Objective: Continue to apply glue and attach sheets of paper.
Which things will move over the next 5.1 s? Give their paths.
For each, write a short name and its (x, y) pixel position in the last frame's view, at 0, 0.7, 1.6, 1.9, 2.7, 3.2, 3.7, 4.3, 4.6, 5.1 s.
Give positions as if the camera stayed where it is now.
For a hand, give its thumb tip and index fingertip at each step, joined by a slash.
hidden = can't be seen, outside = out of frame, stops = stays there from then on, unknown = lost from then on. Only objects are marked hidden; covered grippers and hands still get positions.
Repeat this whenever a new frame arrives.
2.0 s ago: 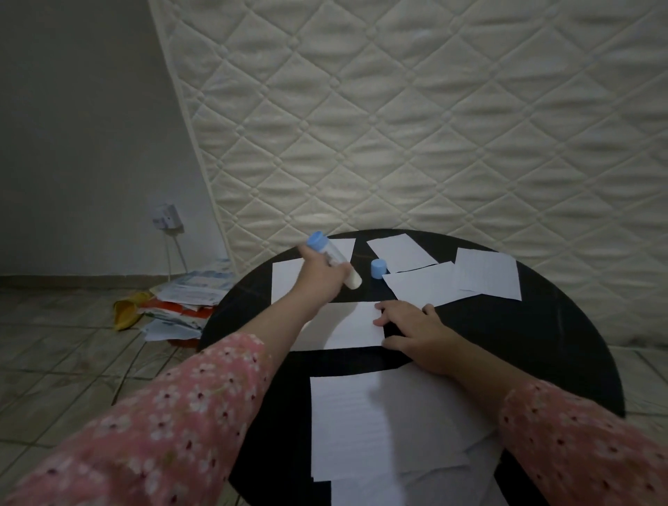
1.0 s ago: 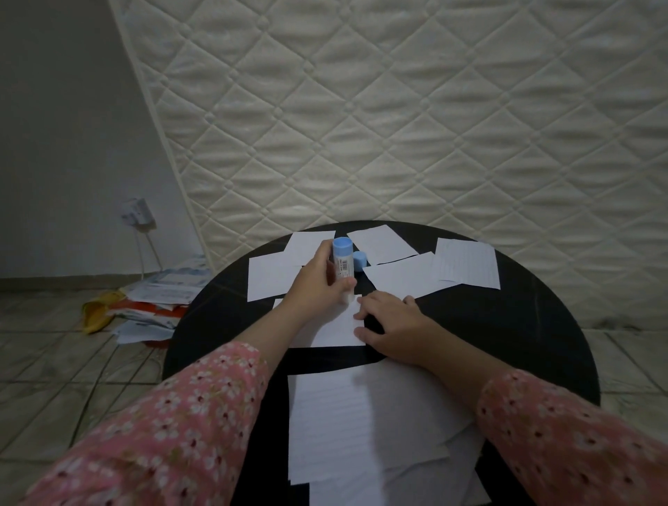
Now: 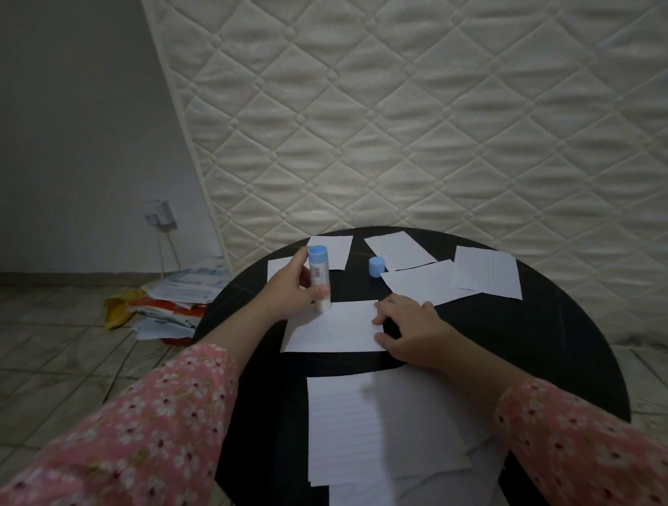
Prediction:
glue stick with blue base: (320, 276) (286, 267) (342, 274) (373, 299) (353, 305) (326, 306) (318, 259) (372, 259) (373, 263) (343, 263)
small white paper sheet: (333, 327) (335, 327) (361, 323) (358, 325) (364, 317) (356, 316) (353, 321) stops
left hand: (328, 287)/(318, 247) (298, 273)/(283, 243) (354, 278)/(338, 245) (384, 309)/(375, 276) (365, 319)/(363, 280) (336, 317)/(338, 278) (331, 260)/(313, 242) (386, 264)/(370, 245) (384, 269)/(372, 248) (350, 271)/(337, 238)
right hand: (375, 330)/(372, 321) (375, 335)/(374, 324) (396, 326)/(378, 310) (388, 331)/(378, 311) (391, 333)/(380, 312) (389, 335)/(380, 313) (381, 345)/(373, 317) (378, 325)/(382, 294) stops

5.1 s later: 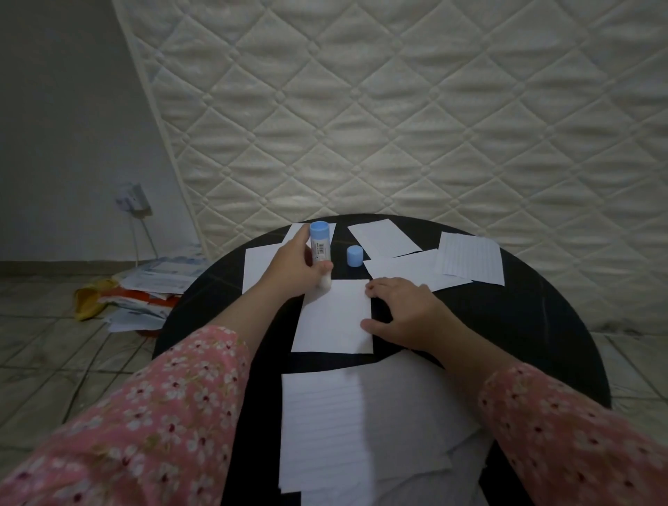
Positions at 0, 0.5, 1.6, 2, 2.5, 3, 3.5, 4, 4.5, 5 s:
glue stick with blue base: (322, 252) (293, 234) (260, 263) (259, 270) stops
small white paper sheet: (335, 316) (337, 309) (342, 318) (338, 319) (347, 322) (348, 322) (349, 323) (361, 311) (360, 326) (360, 326)
small white paper sheet: (412, 269) (412, 269) (412, 269) (412, 269) (409, 277) (410, 294) (404, 286) (395, 264) (370, 259) (358, 303)
left hand: (331, 261)/(318, 226) (303, 237)/(263, 195) (282, 270)/(271, 259) (282, 282)/(272, 260) (330, 256)/(327, 244) (325, 317)/(345, 292) (329, 321)/(332, 296) (363, 260)/(352, 281) (330, 266)/(334, 268) (323, 291)/(316, 269)
right hand: (359, 319)/(363, 285) (360, 318)/(363, 286) (369, 307)/(353, 276) (351, 328)/(345, 300) (396, 292)/(408, 268) (392, 310)/(401, 277) (403, 285)/(410, 272) (393, 260)/(404, 252) (399, 259)/(411, 253) (392, 300)/(401, 306)

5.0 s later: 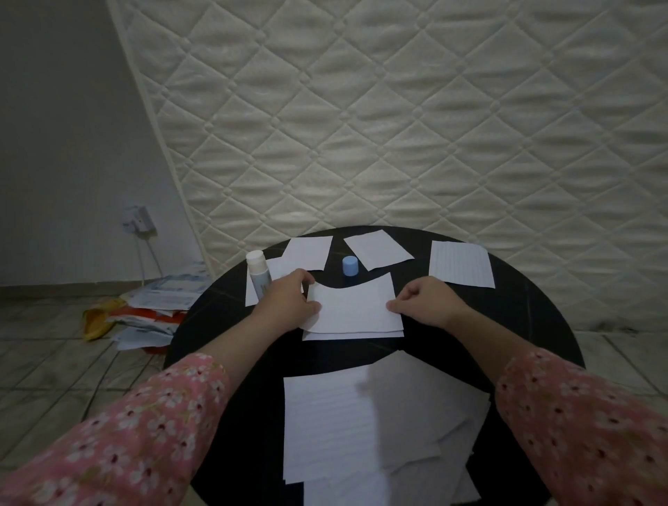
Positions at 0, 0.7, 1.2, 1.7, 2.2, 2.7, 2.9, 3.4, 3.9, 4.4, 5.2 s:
glue stick with blue base: (261, 280) (261, 280) (261, 280) (261, 280) (261, 280) (261, 280) (261, 280) (261, 280) (261, 280) (261, 281) (275, 282)
small white paper sheet: (353, 309) (354, 316) (356, 315) (355, 315) (356, 314) (355, 316) (354, 316) (354, 314) (355, 315) (352, 316) (352, 326)
left hand: (321, 300)/(314, 280) (330, 289)/(327, 278) (356, 311)/(353, 289) (347, 311)/(329, 290) (360, 323)/(351, 301) (332, 329)/(324, 299) (328, 320)/(326, 298) (326, 325)/(320, 295) (353, 319)/(336, 290) (292, 291)/(284, 302) (289, 289)/(269, 280)
right hand: (385, 305)/(395, 310) (375, 294)/(383, 285) (356, 320)/(362, 289) (354, 319)/(372, 287) (354, 324)/(363, 292) (381, 321)/(380, 289) (391, 305)/(381, 288) (381, 330)/(381, 291) (362, 321)/(368, 290) (372, 311)/(399, 287) (375, 318)/(387, 287)

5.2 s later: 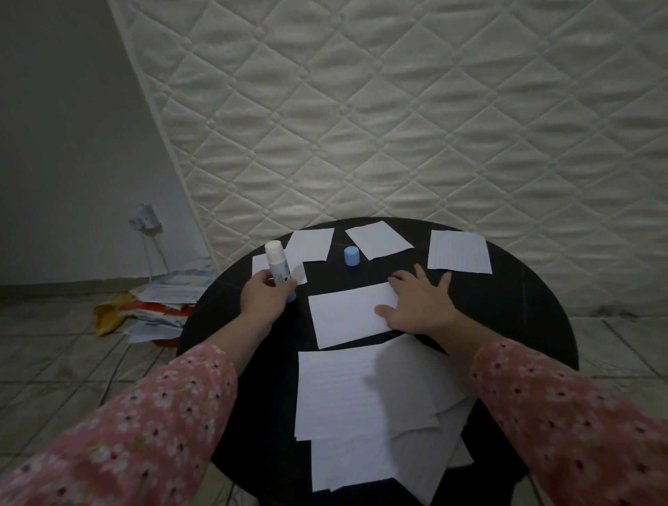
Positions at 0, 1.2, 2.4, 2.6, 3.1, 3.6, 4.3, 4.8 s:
glue stick with blue base: (280, 270) (282, 272) (251, 263) (262, 261) (303, 252) (337, 267) (350, 276) (326, 275)
small white paper sheet: (355, 314) (390, 364) (388, 376) stops
small white paper sheet: (293, 270) (293, 270) (273, 301) (289, 303) (317, 291) (334, 290) (329, 290) (337, 289)
left hand: (293, 278)/(274, 270) (294, 281)/(276, 270) (264, 270)/(248, 261) (274, 269)/(259, 259) (308, 257)/(302, 250) (348, 249)/(342, 254) (362, 268)/(355, 260) (338, 268)/(331, 256)
right hand: (375, 304)/(387, 275) (389, 331)/(384, 311) (314, 311)/(329, 307) (327, 308)/(330, 299) (361, 302)/(352, 286) (366, 300)/(357, 282) (368, 304)/(356, 284) (363, 304)/(360, 287)

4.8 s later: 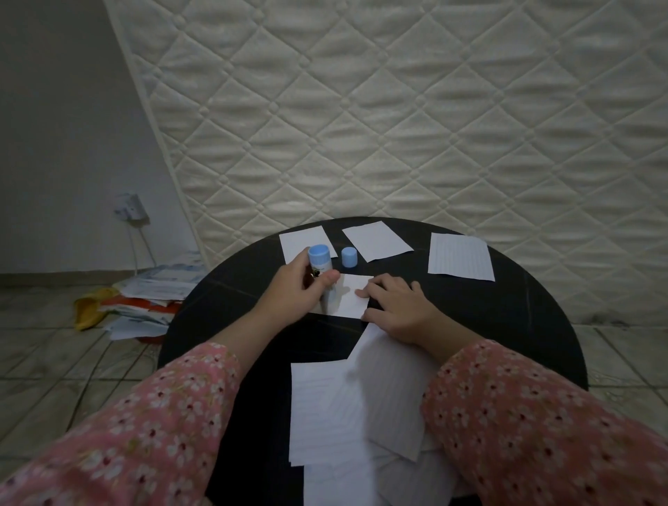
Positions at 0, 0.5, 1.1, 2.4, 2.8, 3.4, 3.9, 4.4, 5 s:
glue stick with blue base: (324, 278) (304, 275) (287, 273) (342, 253) (352, 254) (321, 254) (299, 255) (265, 236) (295, 252)
small white paper sheet: (337, 295) (327, 294) (324, 293) (322, 302) (325, 303) (326, 303) (319, 302) (319, 298) (329, 293)
left hand: (336, 270)/(329, 258) (317, 267)/(310, 258) (298, 264)/(295, 254) (355, 260)/(341, 234) (361, 263)/(355, 240) (330, 262)/(321, 231) (308, 264)/(297, 234) (279, 238)/(253, 219) (309, 253)/(292, 231)

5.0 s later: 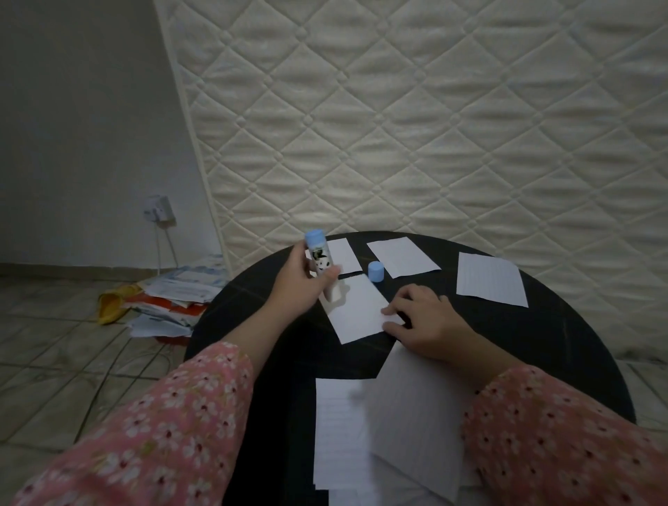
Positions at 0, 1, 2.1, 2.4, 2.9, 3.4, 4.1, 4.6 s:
glue stick with blue base: (324, 264) (377, 301) (316, 291) (293, 259) (371, 257) (382, 264) (346, 262) (307, 255)
small white paper sheet: (356, 308) (361, 312) (355, 309) (353, 322) (361, 328) (362, 329) (354, 325) (354, 324)
left hand: (338, 266)/(322, 243) (386, 318)/(384, 284) (327, 303)/(321, 266) (308, 260)/(290, 244) (387, 263)/(370, 236) (395, 274)/(385, 250) (358, 271)/(345, 240) (305, 255)/(308, 232)
right hand: (382, 321)/(379, 309) (384, 331)/(381, 317) (386, 332)/(379, 307) (379, 339)/(378, 316) (378, 325)/(384, 295) stops

